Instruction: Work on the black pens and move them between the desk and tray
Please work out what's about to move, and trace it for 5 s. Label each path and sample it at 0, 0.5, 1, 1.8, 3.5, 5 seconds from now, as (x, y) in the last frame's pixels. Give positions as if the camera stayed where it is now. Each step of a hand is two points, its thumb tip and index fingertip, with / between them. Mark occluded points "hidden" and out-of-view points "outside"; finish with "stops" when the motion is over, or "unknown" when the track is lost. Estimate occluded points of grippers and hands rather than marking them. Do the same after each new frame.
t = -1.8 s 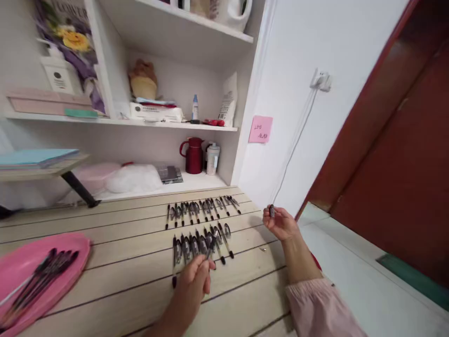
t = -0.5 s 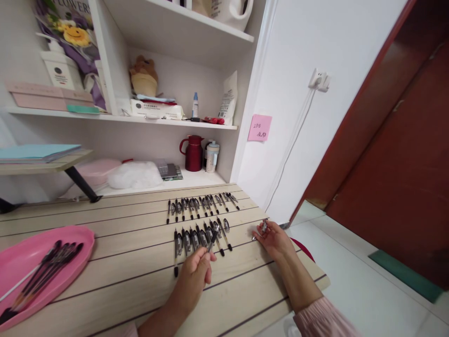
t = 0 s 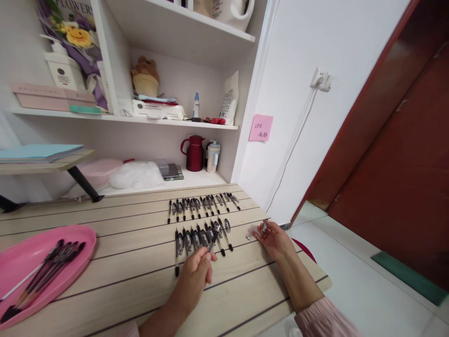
clear and black pen cap: (265, 227) (265, 227) (248, 222) (225, 233) hidden hidden
black pen: (225, 234) (225, 234) (225, 234) hidden hidden (216, 252)
left hand: (212, 254)/(215, 260) (212, 254)/(214, 261) (217, 258)/(219, 267) (215, 259)/(219, 267) (110, 252)/(110, 252) (212, 267)/(213, 280)
right hand: (265, 222)/(267, 224) (265, 222)/(267, 223) (252, 220)/(250, 213) (225, 230)/(225, 229) (230, 241)/(233, 242) (226, 235)/(227, 234)

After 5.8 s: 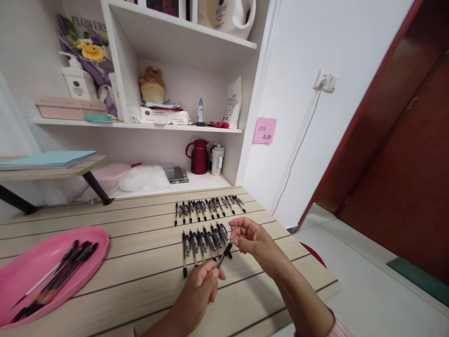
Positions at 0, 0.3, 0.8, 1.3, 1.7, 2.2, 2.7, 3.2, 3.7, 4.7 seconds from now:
black pen: (224, 256) (223, 255) (222, 253) (221, 253) (222, 251) (221, 253) (219, 251) (211, 248) stops
clear and black pen cap: (232, 225) (232, 225) (232, 225) (232, 225) (232, 225) (232, 225) (232, 225) (232, 225) (234, 216) (219, 233)
left hand: (221, 270)/(223, 281) (221, 269)/(223, 280) (218, 267)/(222, 277) (219, 266)/(221, 277) (219, 265)/(221, 277) (220, 266)/(222, 276) (218, 264)/(219, 274) (212, 255)/(213, 266) (215, 259)/(217, 271) (213, 260)/(215, 270)
right hand: (232, 241)/(231, 225) (231, 238)/(231, 225) (230, 237)/(225, 237) (226, 241)/(225, 237) (229, 237)/(224, 233) (227, 239)/(230, 241) (227, 232)/(226, 233) (235, 225)/(237, 223) (234, 215)/(235, 215) (215, 234)/(216, 235)

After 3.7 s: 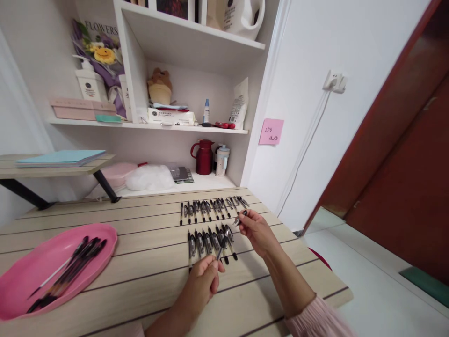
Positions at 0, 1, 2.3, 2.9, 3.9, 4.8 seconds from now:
clear and black pen cap: (241, 217) (226, 234) hidden hidden hidden hidden
black pen: (231, 245) (231, 245) (231, 245) (229, 243) (211, 274) (224, 251)
left hand: (221, 260)/(223, 272) (219, 260)/(221, 271) (60, 257)/(55, 255) (113, 242)/(115, 240) (213, 253)/(216, 261) (221, 264)/(224, 271)
right hand: (240, 216)/(241, 216) (222, 235)/(222, 236) (239, 239)/(239, 243) (234, 252)/(238, 258) (235, 239)/(236, 231) (232, 230)/(231, 231)

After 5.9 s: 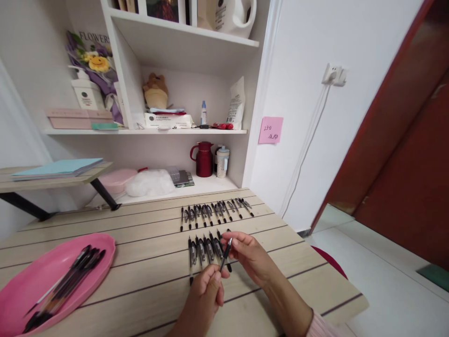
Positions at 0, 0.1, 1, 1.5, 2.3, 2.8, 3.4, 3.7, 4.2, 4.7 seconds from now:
black pen: (225, 256) (227, 256) (226, 259) (227, 257) (227, 258) (223, 256) (216, 252) (217, 250) (215, 255) (209, 244)
clear and black pen cap: (229, 231) (229, 231) (229, 231) (229, 231) (229, 231) (230, 228) (231, 225) (228, 222) (219, 238) (213, 231)
left hand: (221, 272)/(226, 276) (222, 273)/(227, 277) (223, 275)/(228, 277) (225, 275)/(228, 277) (223, 275)/(228, 277) (221, 272)/(224, 274) (216, 264)/(219, 270) (217, 265)/(219, 272) (215, 263)/(217, 269) (209, 258)/(213, 257)
right hand: (233, 241)/(226, 239) (232, 244)/(227, 242) (233, 247)/(234, 248) (233, 246)/(227, 241) (233, 245)/(229, 242) (236, 228)/(231, 229) (228, 228)/(232, 230) (228, 222)/(227, 220) (217, 241)/(216, 241) (223, 230)/(215, 235)

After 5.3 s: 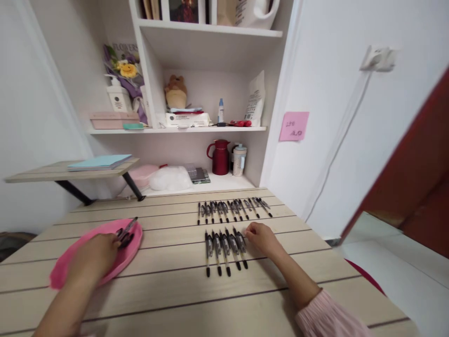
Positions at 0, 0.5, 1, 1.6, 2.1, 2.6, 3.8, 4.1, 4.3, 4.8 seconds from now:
black pen: (240, 248) (240, 248) (240, 248) (236, 241) (214, 252) (215, 251) (236, 255) stops
left hand: (118, 241)/(117, 247) (120, 243)/(116, 248) (227, 257)/(232, 256) (225, 255)/(228, 255) (219, 244)/(218, 249) (219, 252)/(223, 256) (234, 263)/(234, 272) stops
right hand: (248, 233)/(250, 239) (247, 232)/(249, 238) (248, 251)/(251, 259) (248, 255)/(249, 262) (248, 240)/(249, 243) (249, 251)/(246, 239) (255, 240)/(255, 242) (250, 241)/(249, 241) (249, 243)/(247, 240) (246, 242)/(244, 233)

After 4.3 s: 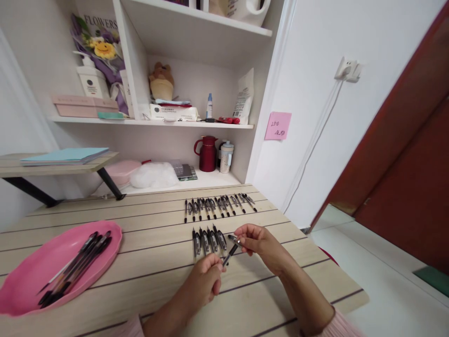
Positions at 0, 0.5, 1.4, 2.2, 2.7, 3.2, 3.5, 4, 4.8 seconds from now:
black pen: (230, 254) (229, 252) (228, 251) (228, 247) (226, 245) (226, 248) (225, 250) (224, 246) (216, 239)
clear and black pen cap: (234, 239) (234, 239) (234, 239) (234, 239) (234, 239) (234, 239) (234, 239) (234, 239) (226, 215)
left hand: (225, 264)/(224, 271) (224, 264)/(223, 270) (223, 263)/(222, 269) (221, 262)/(222, 267) (221, 259)/(220, 264) (220, 259)/(220, 265) (221, 260)/(220, 264) (218, 257)/(219, 263) (212, 252)/(213, 257)
right hand: (239, 239)/(236, 237) (236, 239)/(233, 229) (233, 233)/(239, 242) (235, 237)/(232, 234) (235, 234)/(232, 235) (236, 233)/(232, 236) (233, 234)/(235, 239) (235, 223)/(233, 227) (230, 211)/(228, 210)

